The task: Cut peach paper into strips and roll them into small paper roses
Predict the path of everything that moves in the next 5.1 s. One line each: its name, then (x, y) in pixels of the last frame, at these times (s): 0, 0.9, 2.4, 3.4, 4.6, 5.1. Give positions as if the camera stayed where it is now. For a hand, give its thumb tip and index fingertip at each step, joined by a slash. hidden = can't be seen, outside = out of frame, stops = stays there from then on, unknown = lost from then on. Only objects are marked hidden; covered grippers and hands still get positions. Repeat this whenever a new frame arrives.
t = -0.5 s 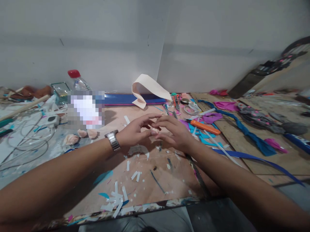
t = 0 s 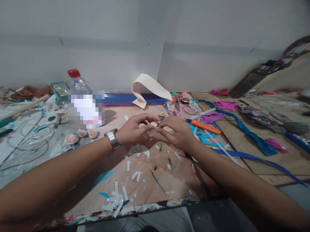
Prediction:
peach paper strip with scalloped edge: (154, 126) (156, 127) (155, 130) (153, 132) (161, 122) (167, 134)
left hand: (156, 126)/(160, 121) (157, 128)/(162, 117) (156, 130)/(162, 116) (157, 130)/(159, 113) (153, 117)/(156, 107) (156, 131)/(162, 113)
right hand: (156, 130)/(159, 129) (158, 128)/(162, 125) (158, 130)/(159, 130) (157, 130)/(155, 125) (153, 136)/(151, 128) (153, 134)/(152, 126)

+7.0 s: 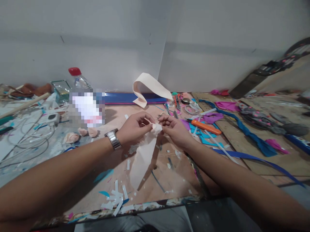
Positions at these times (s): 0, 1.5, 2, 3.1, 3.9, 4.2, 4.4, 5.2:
peach paper strip with scalloped edge: (146, 150) (141, 153) (132, 151) (140, 150) (161, 149) (158, 154) (154, 159) (173, 159)
left hand: (154, 126)/(154, 124) (152, 126)/(154, 120) (149, 131)/(151, 132) (159, 139)/(145, 143) (156, 160)/(158, 160) (146, 177)/(150, 168) (151, 170)/(157, 160) (160, 134)/(158, 121)
right hand: (156, 125)/(159, 121) (153, 137)/(153, 119) (155, 129)/(155, 119) (162, 118)/(160, 118) (169, 111)/(167, 113) (166, 112)/(165, 115) (165, 114)/(164, 117) (157, 127)/(155, 130)

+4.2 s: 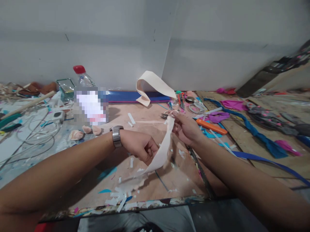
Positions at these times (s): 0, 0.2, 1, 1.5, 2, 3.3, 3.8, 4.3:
peach paper strip with scalloped edge: (162, 153) (157, 158) (177, 158) (179, 162) (176, 160) (158, 121) (164, 134) (156, 121)
left hand: (150, 175)/(154, 167) (156, 168)/(161, 159) (165, 133)/(163, 120) (163, 139)/(164, 134) (161, 133)/(158, 126) (145, 105)/(141, 104) (157, 119)/(155, 116) (143, 101)/(139, 99)
right hand: (171, 111)/(170, 114) (170, 113)/(168, 116) (161, 126)/(159, 128) (158, 135)/(159, 142) (159, 135)/(158, 138) (159, 135)/(159, 132) (158, 136)/(163, 127) (165, 132)/(163, 127)

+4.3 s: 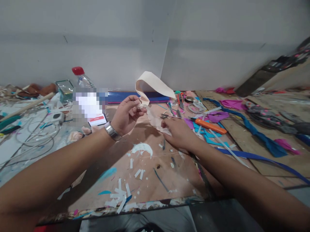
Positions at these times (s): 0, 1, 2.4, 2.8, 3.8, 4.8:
peach paper strip with scalloped edge: (155, 121) (166, 126) (167, 127) (166, 128) (163, 136) (164, 139)
left hand: (142, 101)/(138, 100) (163, 125)/(159, 119) (164, 128)/(159, 123) (165, 128)/(159, 128) (165, 130)/(160, 132) (165, 130)/(161, 135)

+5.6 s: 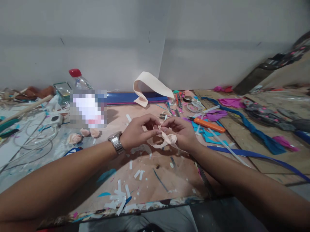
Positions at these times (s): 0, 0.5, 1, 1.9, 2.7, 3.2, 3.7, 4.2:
peach paper strip with scalloped edge: (165, 138) (168, 134) (157, 139) stops
left hand: (163, 132)/(160, 126) (163, 130)/(157, 128) (161, 131)/(154, 128) (161, 131)/(157, 131) (160, 129)/(160, 128) (160, 129)/(160, 127) (161, 131)/(158, 131) (161, 132)/(157, 131)
right hand: (161, 128)/(162, 127) (169, 120)/(167, 118) (159, 133)/(158, 129) (161, 131)/(161, 131) stops

